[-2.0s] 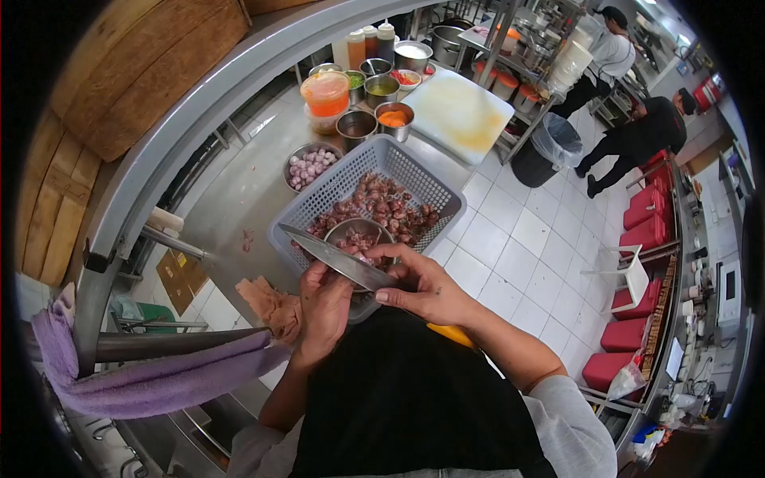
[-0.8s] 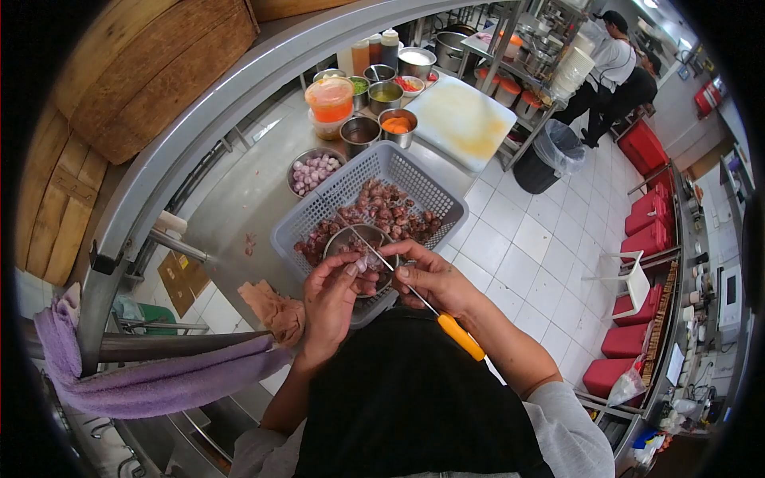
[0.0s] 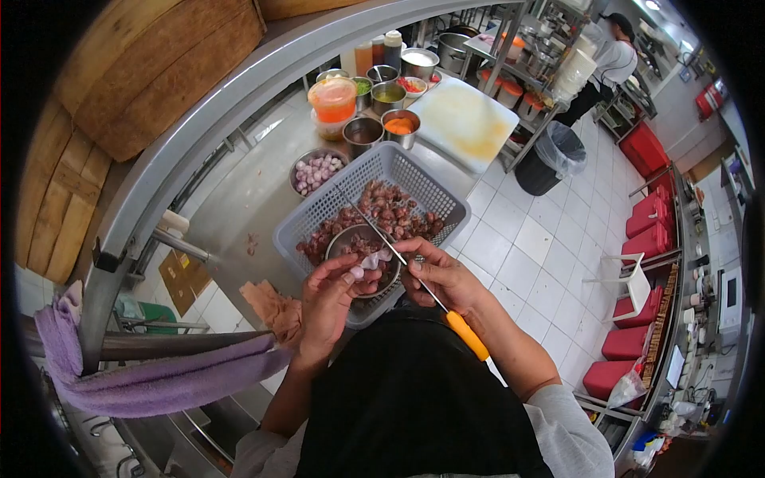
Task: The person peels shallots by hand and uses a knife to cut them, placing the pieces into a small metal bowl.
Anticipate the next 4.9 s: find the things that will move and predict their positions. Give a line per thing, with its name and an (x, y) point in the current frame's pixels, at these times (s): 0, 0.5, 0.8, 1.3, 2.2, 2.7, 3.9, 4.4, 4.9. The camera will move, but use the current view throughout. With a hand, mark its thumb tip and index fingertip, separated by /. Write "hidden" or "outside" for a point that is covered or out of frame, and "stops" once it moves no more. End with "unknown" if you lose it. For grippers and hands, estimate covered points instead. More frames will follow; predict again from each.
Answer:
knife with yellow handle: (414, 274) (411, 284) (408, 280) (404, 282) (407, 281) (418, 287) (445, 300) (456, 307) (427, 276)
small shallot: (357, 272) (370, 267) (371, 266) (370, 270) (371, 272) (333, 276) hidden hidden hidden
small shallot: hidden hidden hidden hidden hidden hidden hidden (382, 193) (381, 239)
left hand: (352, 272)/(355, 257) (379, 271)/(373, 266) (382, 269)/(368, 265) (368, 271)/(368, 256) (369, 270)/(372, 261) (330, 267)/(337, 264) (355, 204)/(358, 196) (381, 204)/(382, 195) (377, 243)/(382, 226)
right hand: (414, 266)/(395, 250) (406, 272)/(389, 258) (407, 271)/(389, 261) (404, 275)/(384, 267) (410, 275)/(390, 266) (407, 271)/(393, 256) (437, 275)/(427, 267) (447, 281)/(438, 273) (426, 271)/(419, 250)

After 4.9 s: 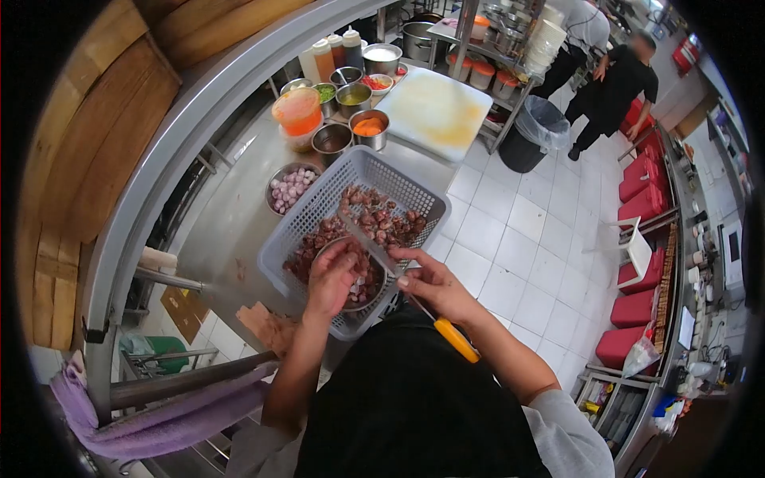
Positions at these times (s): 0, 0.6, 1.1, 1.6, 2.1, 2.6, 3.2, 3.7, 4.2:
knife with yellow handle: (404, 283) (367, 295) (368, 297) (388, 304) (381, 287) (357, 294) (375, 302) (367, 305) (379, 300)
small shallot: (355, 250) (355, 273) (359, 281) (357, 289) (337, 281) (327, 284) (331, 280) (334, 287) (330, 282)
left hand: (351, 255)/(355, 236) (347, 283)/(344, 262) (350, 293)/(347, 278) (351, 295)/(352, 279) (337, 285)/(335, 268) (316, 284)/(319, 265) (322, 282)/(327, 266) (330, 285)/(330, 273) (326, 289)/(332, 272)
right hand: (401, 279)/(393, 257) (371, 313)/(365, 268) (370, 317)/(369, 282) (374, 294)/(377, 282) (369, 271)/(366, 270) (351, 294)/(340, 265) (359, 289)/(344, 270) (360, 301)/(347, 269) (365, 290)/(351, 273)

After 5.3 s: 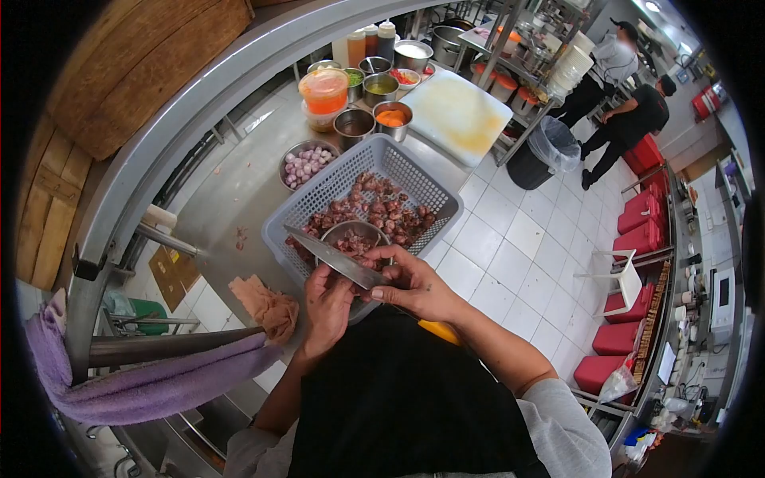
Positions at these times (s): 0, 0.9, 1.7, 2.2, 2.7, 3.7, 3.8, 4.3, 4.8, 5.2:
knife with yellow handle: (372, 280) (395, 284) (372, 282) (367, 283) (371, 286) (399, 281) (398, 281) (379, 284) (398, 287) (380, 284)
right hand: (375, 293)/(367, 258) (385, 269)/(379, 262) (375, 295)/(366, 256) (373, 300)/(368, 270) (375, 298)/(368, 264) (395, 271)/(377, 258) (394, 273)/(377, 258) (379, 289)/(369, 252) (391, 277)/(373, 255) (379, 285)/(367, 258)

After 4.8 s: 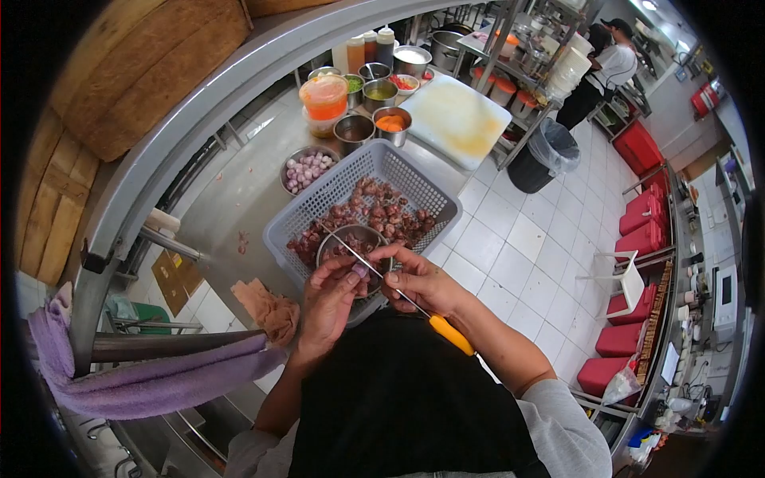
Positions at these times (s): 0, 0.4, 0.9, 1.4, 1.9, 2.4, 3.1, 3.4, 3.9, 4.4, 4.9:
knife with yellow handle: (396, 288) (378, 285) (400, 290) (447, 283) (464, 283) (481, 277) (477, 259) (486, 255) (479, 260) (431, 244) (372, 267)
small shallot: (360, 270) (355, 273) (316, 267) (291, 175) hidden hidden hidden hidden hidden hidden hidden
small shallot: hidden hidden hidden hidden hidden hidden hidden hidden hidden (370, 211) (354, 267)
left hand: (351, 275)/(352, 260) (351, 272)/(348, 258) (314, 269)/(317, 260) (291, 171)/(290, 170) (355, 198)/(357, 191) (370, 193)/(371, 181) (373, 204)/(373, 195) (368, 184)/(360, 181) (385, 191)/(377, 188) (377, 213)/(375, 202) (350, 263)/(342, 250)
right hand: (389, 278)/(371, 257) (377, 286)/(365, 260) (378, 274)/(371, 255) (443, 267)/(432, 257) (460, 263)/(450, 253) (479, 261)/(467, 252) (472, 244)/(458, 238) (481, 237)/(466, 230) (477, 245)/(464, 236) (425, 243)/(418, 224) (380, 279)/(368, 246)

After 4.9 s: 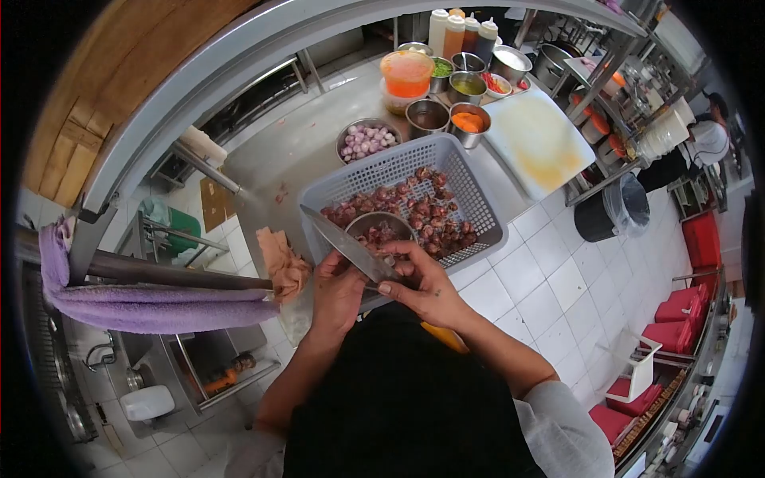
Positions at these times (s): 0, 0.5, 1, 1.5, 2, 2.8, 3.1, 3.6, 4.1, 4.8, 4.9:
knife with yellow handle: (380, 274) (387, 262) (417, 275) (390, 275) (387, 274) (416, 275) (411, 278) (387, 276) (396, 277) (415, 280) (395, 279)
small shallot: (365, 265) (381, 263) (378, 251) (375, 255) (376, 263) (375, 251) (368, 248) (373, 257) (372, 262) (375, 255) (383, 257)
left hand: (361, 260)/(359, 244) (376, 263)/(377, 248) (365, 255)/(372, 242) (365, 256)/(365, 241) (373, 266)/(372, 248) (366, 256)/(368, 240) (357, 252)/(360, 236) (357, 257)/(363, 240) (360, 261)/(373, 247) (366, 260)/(370, 242) (368, 260)/(370, 244)
right hand: (383, 288)/(384, 251) (386, 274)/(397, 256) (411, 250)/(411, 250) (388, 285)/(389, 251) (387, 290)/(392, 260) (409, 253)/(406, 250) (407, 266)/(404, 256) (389, 294)/(388, 252) (401, 286)/(391, 258) (414, 277)/(403, 247) (400, 292)/(393, 250)

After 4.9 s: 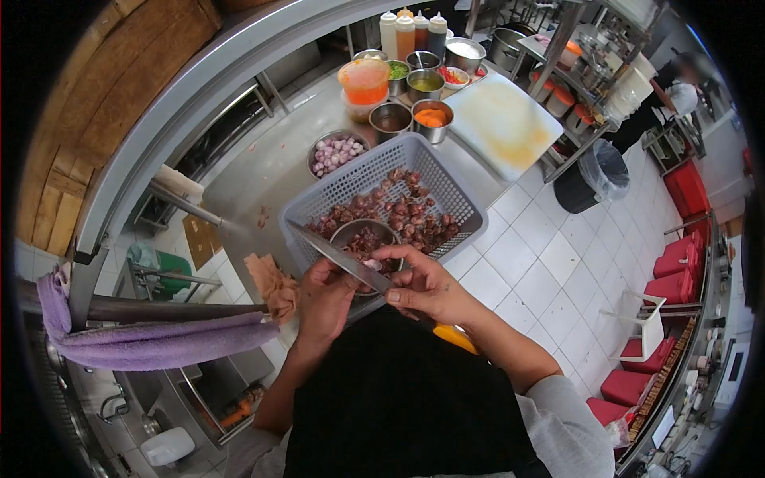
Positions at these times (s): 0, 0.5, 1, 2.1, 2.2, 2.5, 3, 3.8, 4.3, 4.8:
knife with yellow handle: (382, 284) (406, 279) (412, 278) (410, 272) (411, 270) (387, 274) (377, 276) (406, 285) (431, 289) (454, 289)
small shallot: (368, 265) (363, 269) (365, 265) (365, 256) (364, 255) (362, 266) (358, 270) (304, 217) (318, 150) hidden
left hand: (354, 271)/(354, 255) (354, 276)/(354, 259) (360, 272)/(359, 252) (358, 263)/(360, 245) (357, 263)/(357, 245) (358, 264)/(355, 245) (356, 268)/(352, 248) (301, 220)/(302, 214) (316, 141)/(317, 143) (342, 241)/(338, 234)
right hand: (389, 296)/(376, 257) (406, 273)/(384, 259) (412, 268)/(392, 248) (407, 265)/(386, 248) (410, 262)/(389, 244) (391, 286)/(379, 246) (384, 290)/(371, 254) (390, 268)/(379, 254) (423, 270)/(410, 265) (447, 261)/(432, 257)

